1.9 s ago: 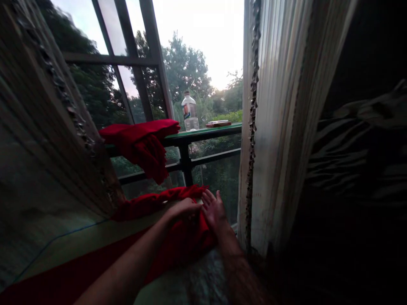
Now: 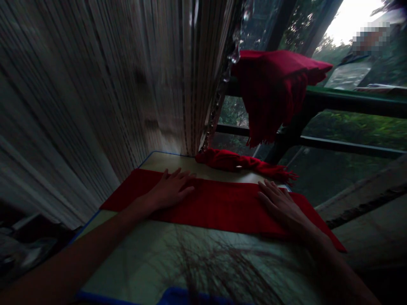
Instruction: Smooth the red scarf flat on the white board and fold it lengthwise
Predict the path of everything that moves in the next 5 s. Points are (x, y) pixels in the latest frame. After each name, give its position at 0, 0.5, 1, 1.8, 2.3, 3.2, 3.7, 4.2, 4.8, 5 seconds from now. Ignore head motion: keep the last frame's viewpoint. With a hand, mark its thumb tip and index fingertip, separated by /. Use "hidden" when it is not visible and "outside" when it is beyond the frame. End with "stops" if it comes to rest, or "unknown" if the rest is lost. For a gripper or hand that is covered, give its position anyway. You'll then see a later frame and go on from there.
left hand: (193, 188)/(194, 176) (196, 181)/(195, 180) (187, 177)/(185, 175) (175, 174)/(172, 176) (165, 170)/(150, 175) (157, 184)/(161, 173) (158, 187)/(161, 172) (157, 189)/(161, 173) (162, 178)/(164, 171) (176, 175)/(178, 170)

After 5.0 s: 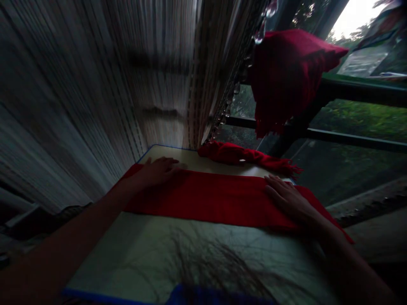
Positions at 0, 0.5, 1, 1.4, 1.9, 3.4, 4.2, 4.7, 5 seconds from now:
left hand: (178, 169)/(180, 164) (184, 175)/(184, 167) stops

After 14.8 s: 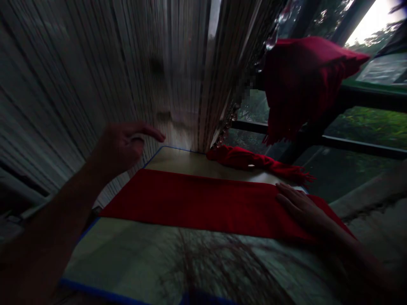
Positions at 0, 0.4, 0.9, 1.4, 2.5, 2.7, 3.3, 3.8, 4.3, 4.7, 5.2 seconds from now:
left hand: (141, 141)/(160, 140) (228, 184)/(231, 175) (230, 202)/(227, 183) (230, 202)/(227, 182) (230, 203)/(227, 182) (230, 203)/(226, 182) (230, 203)/(226, 182) (228, 197)/(227, 180) (237, 191)/(235, 178) (258, 186)/(253, 176) (236, 213)/(231, 190)
right hand: (278, 197)/(274, 186) (277, 197)/(273, 186) (280, 197)/(276, 185) (281, 197)/(278, 185) (280, 197)/(277, 186) (281, 197)/(278, 186) (279, 197)/(277, 185) (276, 193)/(270, 178) (277, 192)/(268, 181) (277, 185)/(269, 180) (280, 185)/(271, 179)

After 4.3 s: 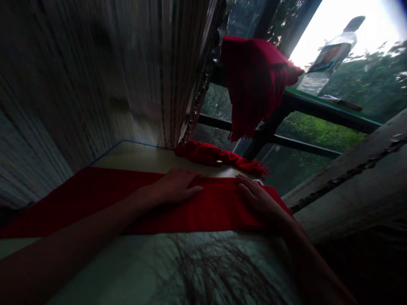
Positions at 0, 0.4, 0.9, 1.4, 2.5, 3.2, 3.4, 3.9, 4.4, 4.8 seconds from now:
left hand: (204, 189)/(203, 176) (223, 183)/(220, 174) (200, 211)/(198, 188) (191, 198)/(191, 181) (223, 179)/(222, 181) (229, 182)/(223, 187) (229, 184)/(220, 189) (219, 189)/(217, 183) (229, 208)/(223, 187) (231, 209)/(223, 188)

